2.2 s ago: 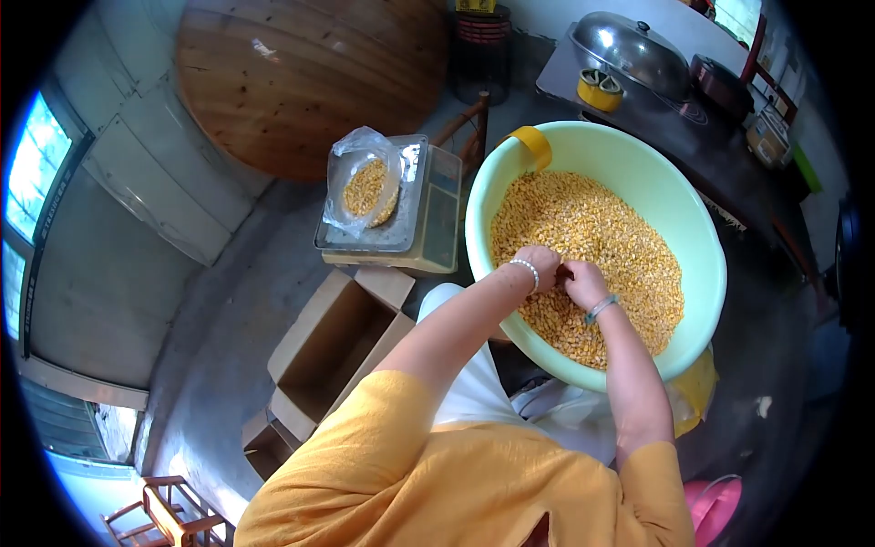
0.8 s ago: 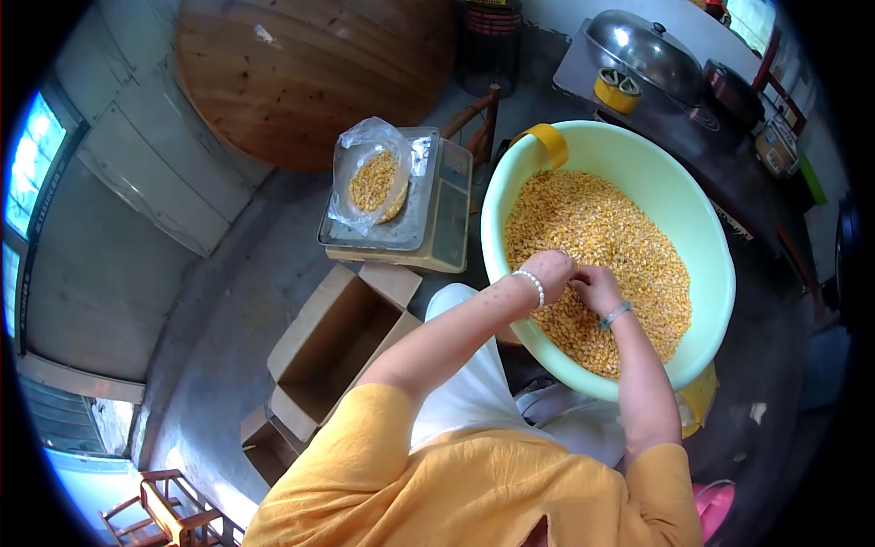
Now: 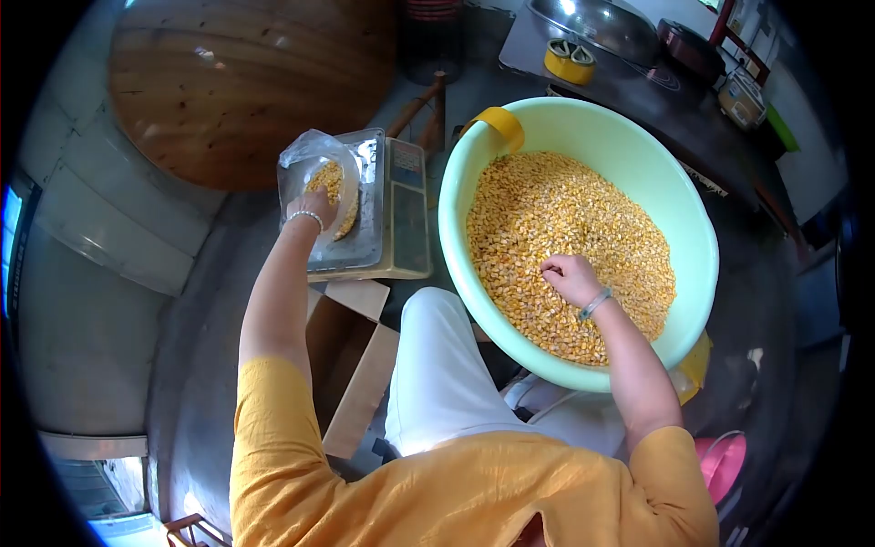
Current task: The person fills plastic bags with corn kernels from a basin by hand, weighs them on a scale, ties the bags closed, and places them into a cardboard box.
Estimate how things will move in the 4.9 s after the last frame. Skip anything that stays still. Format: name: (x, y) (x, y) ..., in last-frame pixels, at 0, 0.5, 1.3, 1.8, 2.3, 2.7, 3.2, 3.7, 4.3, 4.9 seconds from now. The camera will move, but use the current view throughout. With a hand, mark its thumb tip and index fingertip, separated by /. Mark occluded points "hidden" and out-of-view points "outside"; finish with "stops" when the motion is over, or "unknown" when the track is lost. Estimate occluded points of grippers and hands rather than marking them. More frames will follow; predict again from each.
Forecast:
left hand: (333, 205)/(322, 200) (330, 199)/(328, 199) (324, 169)/(317, 178) (536, 247)/(527, 245) (537, 266)/(532, 259) (539, 260)/(539, 257) (543, 256)/(542, 249) (541, 247)/(542, 234) (492, 310)/(500, 300) (321, 282)/(306, 254)

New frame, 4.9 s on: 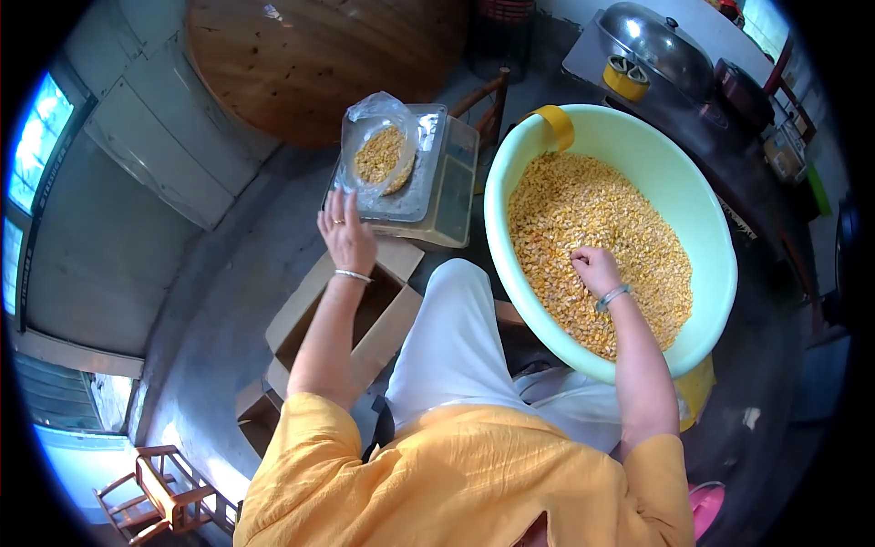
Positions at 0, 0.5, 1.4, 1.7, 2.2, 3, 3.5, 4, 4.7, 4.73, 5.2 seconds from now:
clear plastic bag of corn kernels: (379, 148) (382, 148) (377, 131) (379, 133) (374, 134) (588, 248) (605, 267) (584, 247) (584, 254) (584, 254) (587, 260)
left hand: (366, 224)/(359, 194) (353, 149)/(352, 143) (347, 74)/(350, 67) (354, 79)/(354, 74) (353, 77)/(355, 72) (612, 190)/(615, 185) (679, 217)/(678, 236) (604, 187)/(602, 190) (638, 219)/(641, 212) (636, 216)/(640, 210) (658, 217)/(662, 221)
right hand: (573, 261)/(571, 260) (574, 261)/(571, 260) (575, 260)/(571, 259) (575, 261)/(572, 260) (576, 261)/(572, 260) (618, 232)/(628, 210) (656, 223)/(645, 222) (651, 219)/(640, 214) (607, 258)/(604, 228) (607, 257)/(605, 229) (617, 263)/(604, 249)

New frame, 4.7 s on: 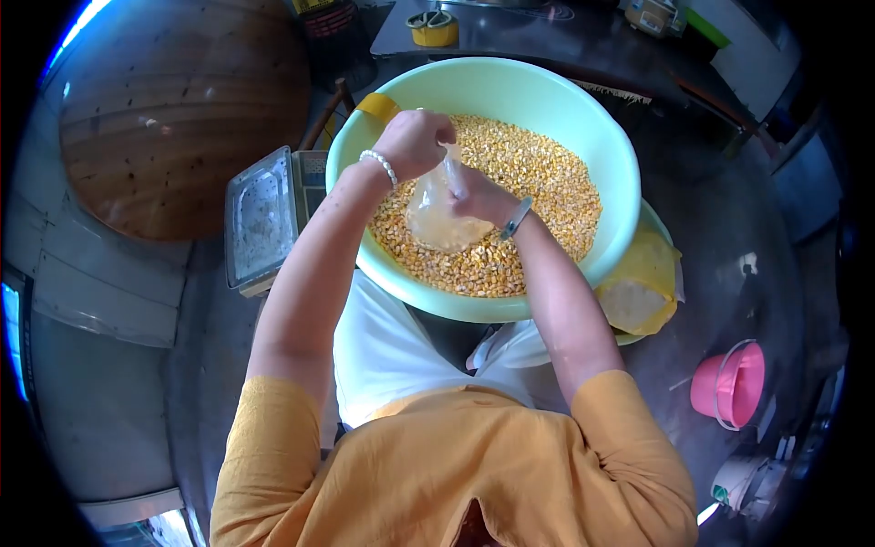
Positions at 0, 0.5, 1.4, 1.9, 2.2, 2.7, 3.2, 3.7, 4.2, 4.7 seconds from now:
clear plastic bag of corn kernels: (442, 211) (443, 215) (458, 213) (455, 211) (449, 219) (449, 207) (452, 215) (456, 214) (464, 210) (476, 208)
left hand: (447, 151)/(450, 143) (470, 139)/(480, 139) (460, 193)/(458, 166) (428, 174)/(435, 170) (447, 181)/(453, 164) (429, 165)/(426, 163) (413, 195)/(409, 194) (462, 160)/(464, 146) (441, 215)/(435, 184) (477, 190)/(466, 188)
right hand: (450, 204)/(439, 178) (449, 205)/(433, 199) (473, 141)/(459, 164) (452, 175)/(450, 172) (458, 166)/(460, 168) (470, 149)/(469, 151) (491, 179)/(490, 182) (457, 162)/(454, 161) (464, 154)/(468, 166) (475, 139)/(467, 146)

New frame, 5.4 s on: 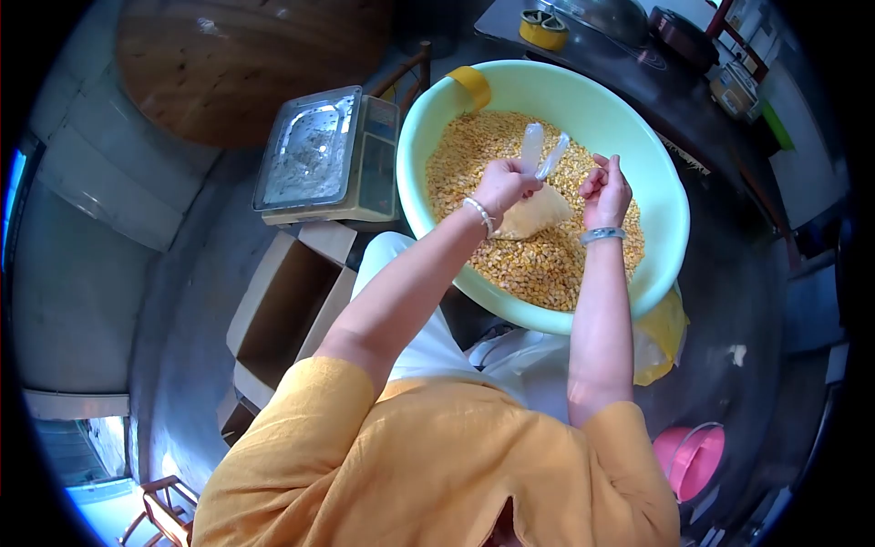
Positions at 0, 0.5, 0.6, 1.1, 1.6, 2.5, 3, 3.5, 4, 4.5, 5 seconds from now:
clear plastic bag of corn kernels: (530, 205) (516, 204) (509, 200) (410, 166) (269, 273) (321, 290) (334, 289) (348, 290) (355, 287) (344, 283) (339, 284)
left hand: (544, 185)/(540, 182) (537, 172)/(534, 170) (530, 166)/(526, 164) (401, 110)/(401, 121) (252, 238)/(253, 239) (308, 275)/(307, 275) (321, 274)/(321, 277) (346, 295)/(341, 284) (339, 273)/(353, 284) (322, 267)/(350, 287) (322, 265)/(341, 282)
right hand: (616, 156)/(596, 158) (594, 157)/(577, 163) (586, 158)/(570, 166) (569, 162)/(557, 171) (546, 170)/(538, 182) (457, 294)/(456, 249) (459, 294)/(459, 250) stops

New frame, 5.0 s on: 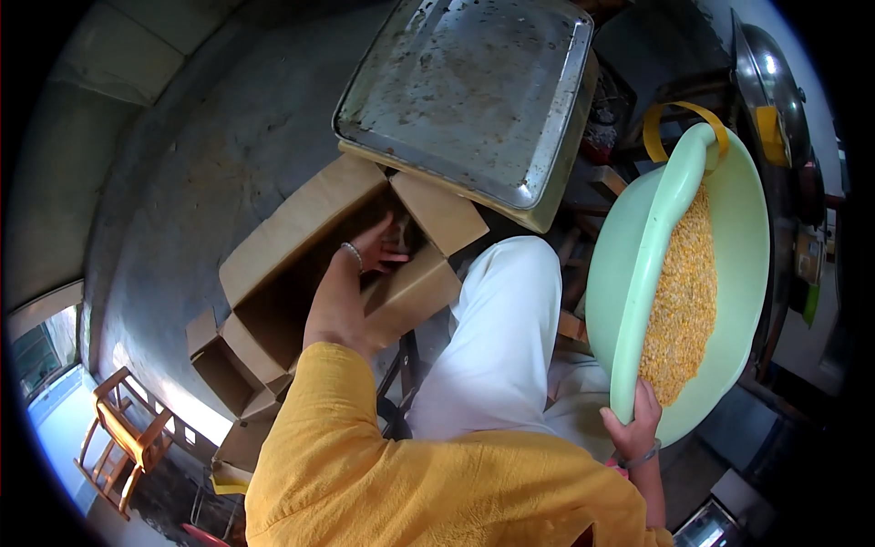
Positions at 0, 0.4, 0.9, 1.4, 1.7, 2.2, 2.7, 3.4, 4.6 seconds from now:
open cardboard box: (325, 268) (325, 268) (325, 268) (345, 272) (343, 270) (340, 266) (338, 271) (329, 281) (413, 361)
left hand: (390, 212)/(399, 232) (417, 213)/(404, 203) (407, 205)/(400, 197) (421, 234)/(420, 235) (420, 231)/(416, 226) (425, 243)/(416, 239) (366, 337)/(351, 308) (359, 327)/(351, 318) (650, 417)/(671, 410)
right hand: (604, 413)/(630, 377) (603, 413)/(628, 377) (602, 415)/(626, 378) (602, 415)/(626, 377) (602, 414)/(626, 377) (604, 412)/(628, 378) (607, 415)/(630, 379) (606, 421)/(635, 384) (630, 454)/(654, 439)

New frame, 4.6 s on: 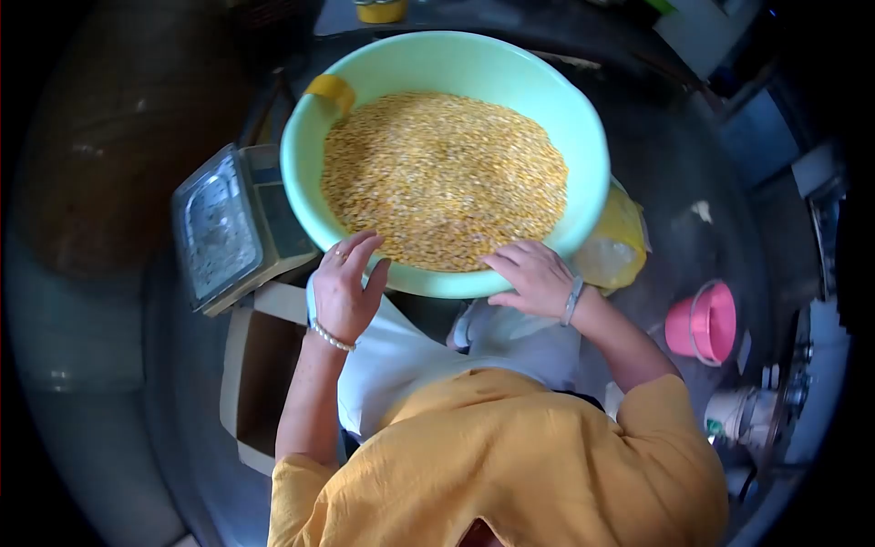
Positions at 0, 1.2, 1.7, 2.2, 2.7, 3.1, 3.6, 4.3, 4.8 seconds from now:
empty clear plastic bag: hidden (594, 261) (616, 255) (627, 235) (529, 221) (454, 208) (447, 212) (435, 211) (425, 182)
left hand: (381, 264)/(377, 242) (463, 245)/(451, 227) (462, 245)/(451, 227) (472, 233)/(455, 208) (483, 217)/(485, 207) (434, 205)/(432, 196) (394, 230)/(400, 217) (386, 193)/(391, 195) (423, 200)/(426, 194)
right hand: (498, 296)/(492, 261) (601, 261)/(604, 251) (654, 227)/(653, 223) (675, 166)/(670, 162) (578, 167)/(567, 162) (497, 214)/(479, 190) (490, 183)/(493, 182) (443, 247)/(444, 247) (442, 224)/(438, 227)

